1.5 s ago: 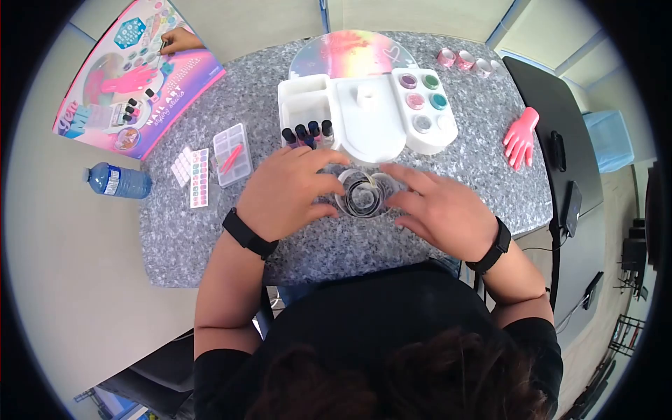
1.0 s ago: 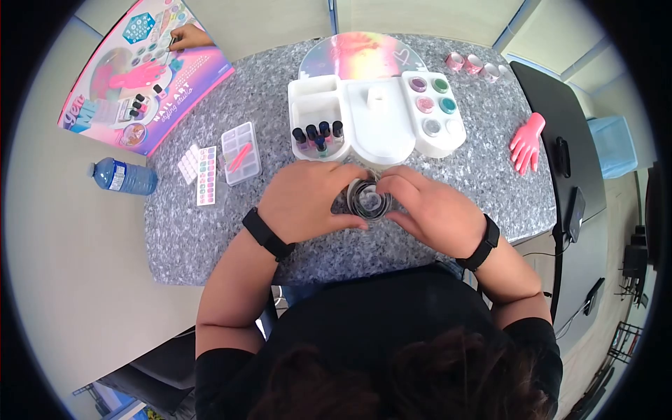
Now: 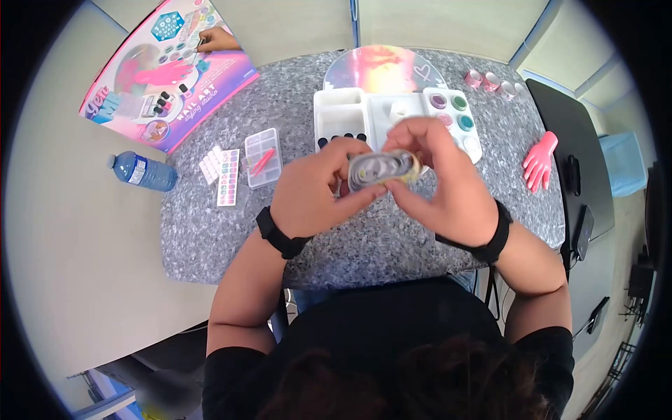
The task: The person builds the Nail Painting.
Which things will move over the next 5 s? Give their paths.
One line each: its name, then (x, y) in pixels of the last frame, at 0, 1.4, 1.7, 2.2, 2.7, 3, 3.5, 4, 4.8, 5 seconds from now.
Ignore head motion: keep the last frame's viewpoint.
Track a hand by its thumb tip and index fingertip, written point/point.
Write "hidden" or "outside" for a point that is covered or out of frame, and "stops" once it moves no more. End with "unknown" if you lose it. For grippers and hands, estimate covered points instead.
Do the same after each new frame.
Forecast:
yellow patterned foil roll: (383, 169) (332, 118) stops
pink foil roll: (472, 79) (471, 82) (460, 75) (393, 217) (384, 218) (392, 218) (391, 216) (388, 213) (398, 215) (398, 212)
pink foil roll: (490, 82) (487, 81) (479, 74) (409, 190) (400, 200) (394, 217) (392, 216) (388, 213) hidden hidden
left hand: (380, 196)/(368, 159) (289, 121)/(294, 95) (281, 128)/(299, 100) (358, 174)/(373, 164) (380, 235)/(386, 211) (370, 229)/(372, 216) (372, 229)/(374, 220) (370, 227)/(372, 218) (379, 221)/(388, 201) (377, 224)/(386, 207)
right hand: (391, 180)/(400, 137) (484, 82)/(481, 73) (480, 84)/(475, 77) (413, 219)/(404, 210) (418, 225)/(409, 218) (422, 236)/(413, 231) (416, 238)/(408, 232) (413, 233)/(404, 226) (453, 167)/(450, 142) (511, 97)/(510, 79)

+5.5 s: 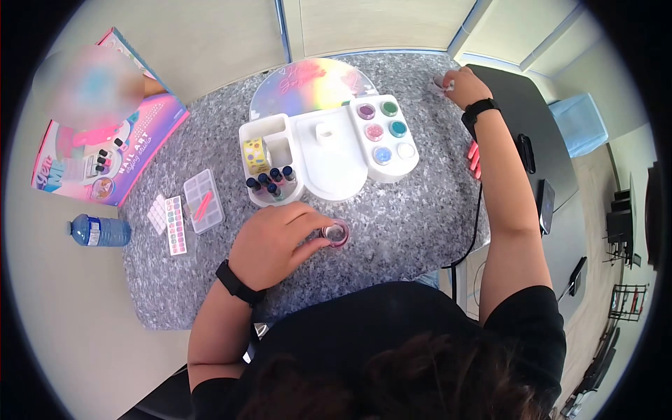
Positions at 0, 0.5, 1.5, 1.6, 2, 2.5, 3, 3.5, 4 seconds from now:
white patterned foil roll: (445, 83) (449, 79) (358, 240) (338, 256) (336, 234) (336, 237) (327, 232) (323, 224) (325, 227)
white patterned foil roll: (453, 79) (453, 79) (388, 193) stops
left hand: (322, 244)/(329, 222) (323, 241)/(326, 223) (331, 253)/(342, 242) (322, 254)/(327, 247) (312, 247)/(309, 238) (311, 251)/(302, 240) (314, 253)/(301, 240) (319, 245)/(308, 211) (320, 249)/(316, 208)
right hand: (447, 91)/(447, 83) (445, 85)/(443, 76) (380, 252)/(376, 247) (369, 262)/(365, 257) (368, 240)/(363, 232) (373, 236)/(367, 230) (363, 241)/(364, 231) (356, 237)/(342, 213) (347, 241)/(337, 216)

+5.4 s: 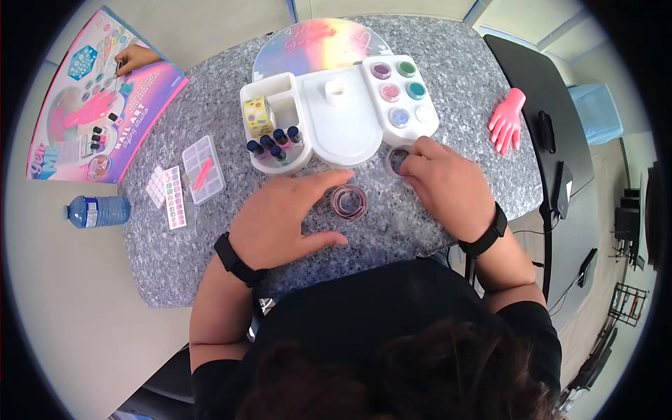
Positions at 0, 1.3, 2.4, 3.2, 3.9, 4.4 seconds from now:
pink foil roll: (349, 202) (351, 200) (340, 194) (289, 108) (280, 117) (287, 134)
white patterned foil roll: (400, 162) (347, 199) (337, 193) hidden hidden hidden
left hand: (339, 242)/(345, 175) (329, 229)/(326, 210) (324, 215)/(325, 203) (195, 128)/(182, 113) (199, 179)/(186, 137) (212, 178)/(187, 119)
right hand: (413, 180)/(410, 166) (384, 223)/(380, 219) (358, 210)/(352, 176) (295, 116)/(290, 90) (284, 128)/(275, 89) (283, 138)/(269, 101)

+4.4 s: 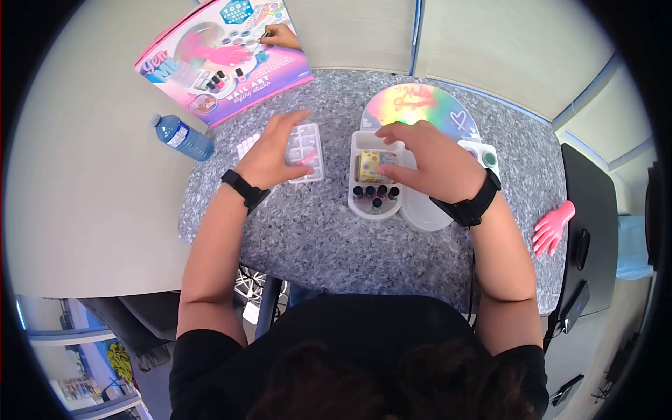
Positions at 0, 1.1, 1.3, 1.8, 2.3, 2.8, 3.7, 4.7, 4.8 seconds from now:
clear compartment box: (303, 153) (367, 127) (372, 128) (372, 115) stops
pale pink nail sheet: (248, 145) (248, 145) (248, 145) (248, 144) (339, 130) (373, 135) hidden hidden hidden
colorful nail sticker sheet: (261, 168) (261, 168) (261, 168) (261, 168) (267, 169) (273, 170) (336, 152) (364, 131) (367, 131)
clear plastic sheet: hidden hidden hidden (254, 201) hidden hidden hidden (266, 178) (278, 157)
left hand: (305, 168)/(309, 112) (359, 133)/(333, 61) (291, 130)/(268, 89) (250, 154)/(247, 124) (339, 132)/(337, 89) (275, 149)/(269, 123) (319, 169)/(304, 124) (267, 191)/(247, 157) (281, 180)/(254, 139)
right hand: (383, 168)/(383, 135) (386, 127)/(394, 114) (389, 127)/(396, 116) (396, 115)/(407, 78) (364, 132)/(358, 107) (387, 130)/(388, 127) (355, 160)/(354, 141) (360, 140)/(366, 124) (346, 157)/(353, 141)

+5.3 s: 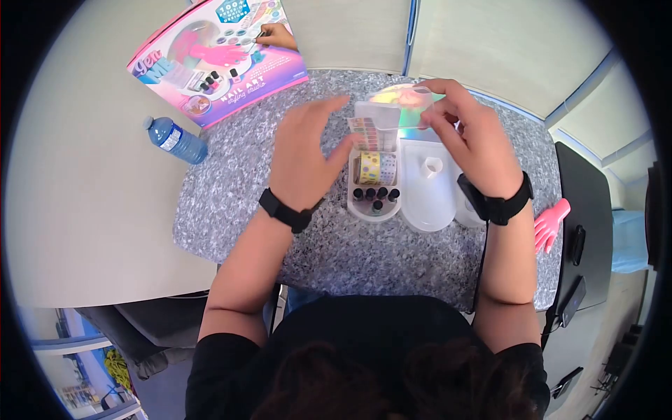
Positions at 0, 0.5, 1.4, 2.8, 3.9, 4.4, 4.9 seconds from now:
pink tweezers: hidden hidden (308, 154) (393, 126) (388, 136) (387, 136) (403, 138)
clear plastic sheet: (401, 108) (377, 126) hidden hidden hidden hidden hidden
small clear gem sticker sheet: hidden hidden hidden (344, 125) (370, 137) (370, 137) (385, 142)
left hand: (349, 133)/(338, 95) (338, 144)/(340, 134) (301, 158)/(304, 148) (333, 121)/(327, 117) (351, 135)/(343, 120) (349, 139)/(343, 127) (352, 120)/(340, 99)
right hand: (426, 113)/(426, 88) (398, 130)/(400, 121) (369, 156)/(365, 139) (397, 135)/(403, 118) (393, 142)/(397, 129) (395, 141)/(398, 131) (415, 134)/(416, 129)

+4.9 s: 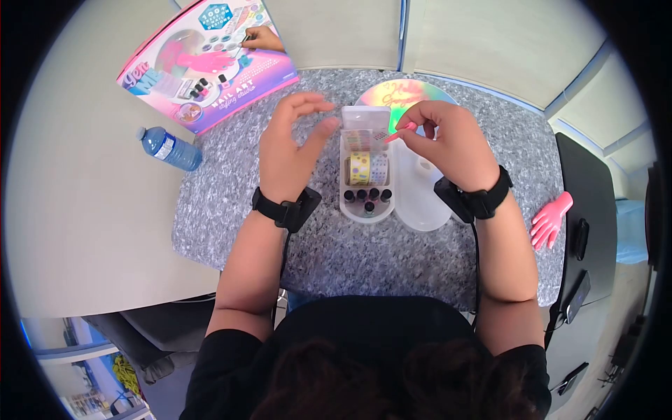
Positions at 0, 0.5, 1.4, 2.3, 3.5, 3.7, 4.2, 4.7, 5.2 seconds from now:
pink practice hand: (551, 219) (551, 219) (552, 205) (426, 165) (469, 160) stops
holographic semicircular backdrop: (410, 102) (410, 102) (410, 102) (410, 102) (426, 101) (428, 99) (433, 96) (433, 113) (435, 90)
white nail station tray: (420, 184) (420, 184) (420, 184) (420, 184) (420, 184) (420, 184) (420, 184) (420, 184) (425, 155)
left hand: (338, 121)/(325, 99) (336, 130)/(326, 111) (325, 131)/(320, 119) (332, 154)/(331, 132) (340, 100)/(346, 93) (342, 98)/(347, 92) (343, 100)/(352, 93) (340, 111)/(350, 110) (342, 91)/(348, 85)
right hand: (404, 132)/(406, 127) (389, 145)/(397, 144) (535, 214)/(553, 196) (414, 206)/(424, 160) (486, 119)/(476, 117) (483, 123)/(474, 115) (493, 136)/(487, 125) (488, 151)/(487, 147) (496, 119)/(494, 127)

